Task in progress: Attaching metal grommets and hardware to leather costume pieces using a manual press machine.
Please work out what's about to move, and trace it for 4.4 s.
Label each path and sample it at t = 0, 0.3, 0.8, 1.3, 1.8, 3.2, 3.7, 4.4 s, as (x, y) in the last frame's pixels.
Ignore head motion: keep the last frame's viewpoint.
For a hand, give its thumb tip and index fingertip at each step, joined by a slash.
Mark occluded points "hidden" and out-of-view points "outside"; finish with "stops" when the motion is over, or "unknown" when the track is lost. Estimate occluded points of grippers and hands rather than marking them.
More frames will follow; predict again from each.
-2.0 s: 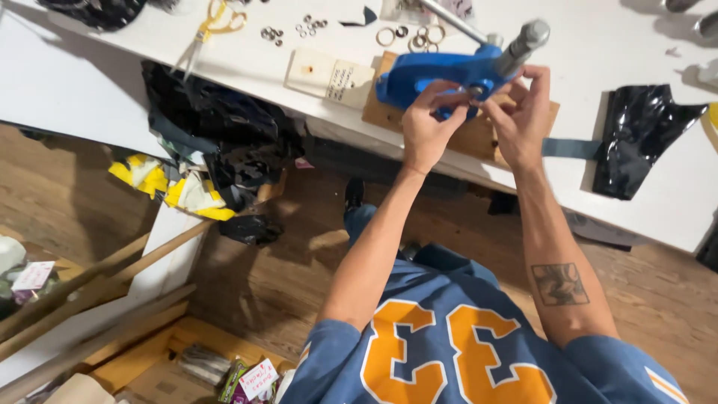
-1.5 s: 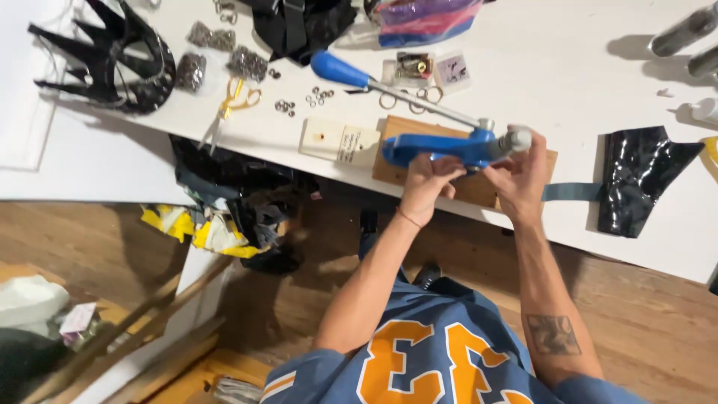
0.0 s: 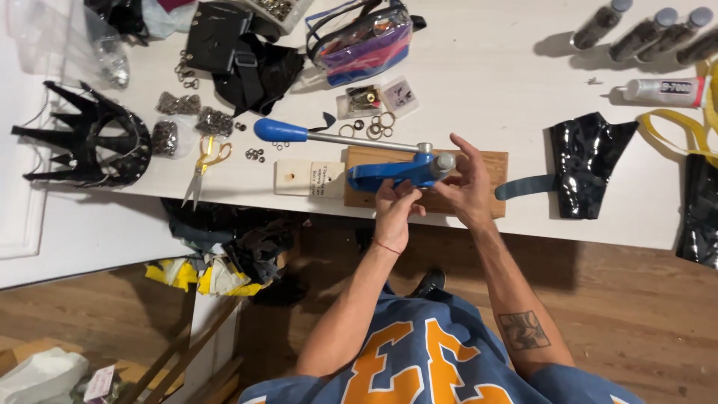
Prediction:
glossy black leather piece with gray backing: (276, 70) (276, 70) (276, 70) (276, 70) (276, 70) (276, 70) (276, 70) (207, 48)
left hand: (418, 189)/(408, 179) (422, 192)/(409, 185) (422, 193)/(409, 190) (423, 196)/(412, 189) (427, 201)/(417, 182) (394, 246)/(382, 222) (279, 126)/(271, 112) (203, 52)/(203, 56)
right hand: (430, 181)/(457, 133) (434, 188)/(461, 133) (431, 189)/(459, 130) (434, 196)/(455, 136) (431, 197)/(451, 136) (437, 191)/(453, 133) (439, 201)/(466, 136) (517, 201)/(544, 173)

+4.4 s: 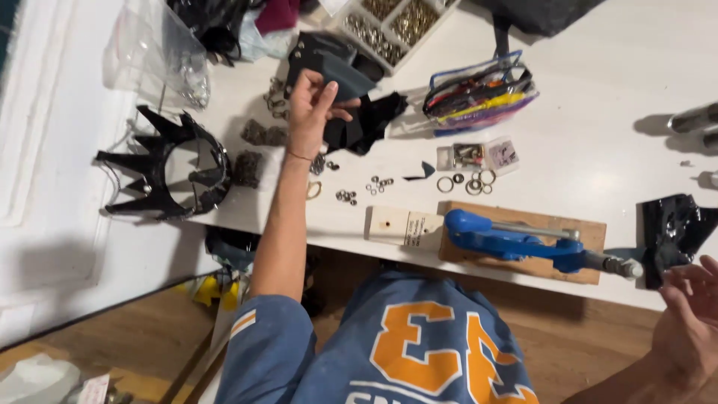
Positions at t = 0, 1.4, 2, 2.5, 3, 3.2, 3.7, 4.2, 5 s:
blue manual grommet press: (522, 244) (522, 244) (522, 244) (522, 244) (522, 244) (522, 244) (522, 244) (541, 250) (544, 239)
glossy black leather piece with gray backing: (342, 81) (412, 216) (413, 213) (483, 296) (528, 277) (522, 276) (537, 272) (537, 270) (544, 270)
left hand: (332, 82)/(329, 84) (384, 239)/(384, 223) (381, 233)/(381, 227) (479, 284)/(476, 254) (539, 259)/(530, 244) (533, 250)/(520, 239) (550, 249)/(539, 237) (548, 248)/(540, 235) (558, 254)/(541, 248)
right hand: (654, 288)/(692, 269) (430, 257)/(451, 220) (404, 267)/(411, 251) (490, 283)/(489, 284) (541, 255)/(538, 265) (545, 248)/(535, 258) (531, 233)/(518, 192) (474, 208)/(472, 197) outside

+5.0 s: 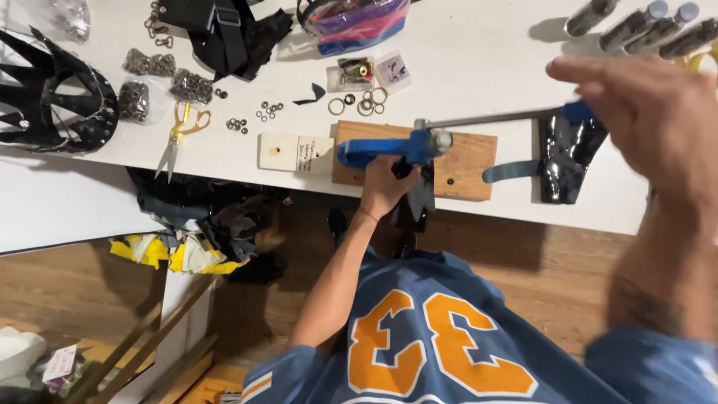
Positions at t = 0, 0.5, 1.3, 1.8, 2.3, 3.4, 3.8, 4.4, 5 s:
blue manual grommet press: (393, 148) (403, 135) (390, 152) (407, 151) (367, 99) stops
glossy black leather piece with gray backing: (417, 193) (409, 196) (409, 196) (409, 196) (409, 196) (409, 196) (409, 196) (364, 273) (246, 306)
left hand: (420, 170)/(410, 168) (472, 128)/(456, 84) (447, 127)/(449, 104) (452, 155)/(451, 101) (317, 177)/(318, 123) (292, 253)/(266, 249) (391, 311)/(377, 311) (442, 298)/(425, 289) (326, 298)/(322, 287)
right hand: (583, 86)/(569, 84) (545, 109)/(591, 102) (562, 164)/(572, 135) (570, 127)/(574, 105) (419, 82)/(423, 41) (428, 268)/(430, 271) (404, 261)/(407, 257) (409, 267)/(412, 248) (329, 277)/(326, 273)

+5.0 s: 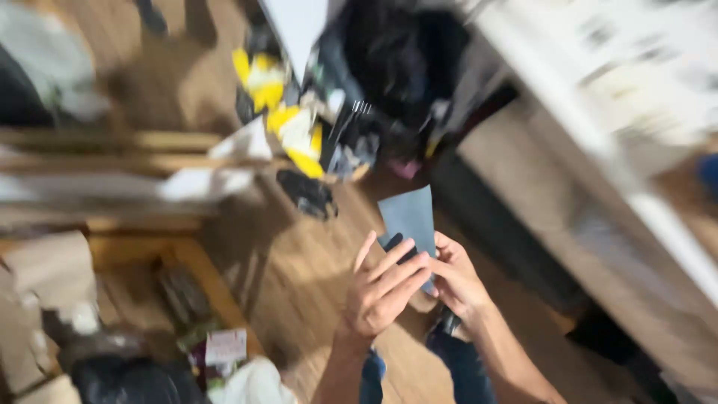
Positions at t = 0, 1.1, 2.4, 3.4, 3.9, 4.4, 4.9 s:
glossy black leather piece with gray backing: (408, 230) hidden outside outside outside outside outside
left hand: (414, 281)/(426, 269) (546, 17)/(535, 18) outside outside outside outside outside
right hand: (421, 255)/(416, 244) (620, 12)/(623, 4) outside outside (654, 21)/(665, 12) (643, 31)/(649, 29) outside

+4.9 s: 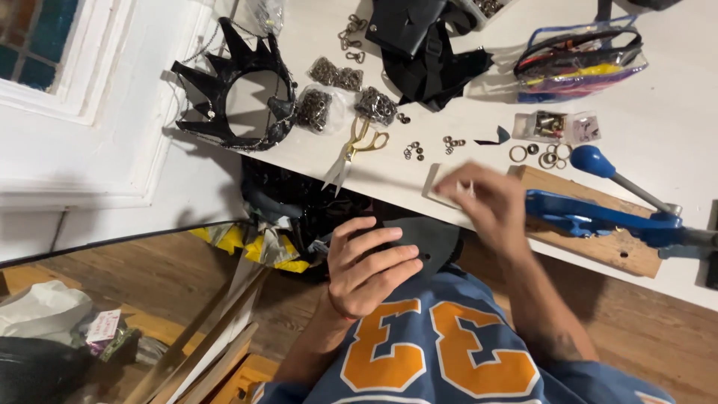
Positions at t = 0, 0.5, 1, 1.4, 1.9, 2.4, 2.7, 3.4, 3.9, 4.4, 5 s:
glossy black leather piece with gray backing: (424, 245) (432, 252) (434, 268) (432, 265) (437, 269) (444, 270) (445, 276) (493, 262) (559, 296) (581, 268) (595, 284)
small metal grommet: (426, 256) (454, 283) (459, 316) (464, 319) (464, 313) (464, 316) (461, 302) (562, 288) (599, 282) hidden hidden
small metal washer ring: (438, 189) (453, 282) (457, 316) (464, 318) (464, 311) (464, 314) (459, 301) (560, 287) (596, 281) hidden hidden
left hand: (418, 265)/(417, 263) (447, 294)/(447, 296) (449, 330)/(447, 331) (457, 325)/(450, 332) (455, 329)/(450, 328) (451, 330)/(448, 333) (444, 329)/(442, 330) (512, 306)/(531, 290) (598, 285)/(595, 269) (597, 256)/(589, 242) (618, 270)/(619, 259)
right hand: (443, 194)/(442, 186) (466, 300)/(466, 283) (461, 340)/(473, 314) (473, 334)/(484, 308) (475, 322)/(490, 305) (478, 336)/(494, 322) (501, 325)/(500, 292) (502, 305)/(506, 295) (597, 285)/(593, 280) (612, 252)/(609, 253) (626, 256)/(624, 255)

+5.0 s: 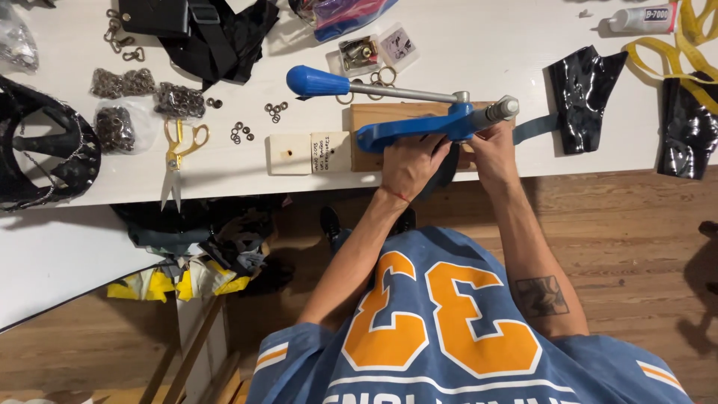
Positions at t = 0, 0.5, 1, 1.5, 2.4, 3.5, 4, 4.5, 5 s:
blue manual grommet press: (424, 128) (424, 128) (424, 128) (399, 125) (423, 113) (410, 136) (410, 154) (389, 226) (396, 186)
glossy black leather piece with gray backing: (444, 166) (444, 157) (447, 151) (447, 145) (441, 148) (435, 153) (419, 130) hidden hidden
left hand: (450, 142)/(445, 131) (450, 137)/(440, 128) (453, 137)/(444, 128) (456, 135)/(445, 137) (454, 134)/(438, 132) (445, 148)/(433, 120) (423, 105)/(406, 106) (398, 111)/(394, 116) (402, 113)/(397, 119)
right hand: (460, 126)/(459, 125) (461, 124)/(460, 129) (486, 4)/outside (241, 142)/(277, 125) (638, 4)/(625, 27) (561, 75)/(604, 72) (556, 81)/(590, 84) (608, 246)/(606, 254) (559, 150)/(568, 146)

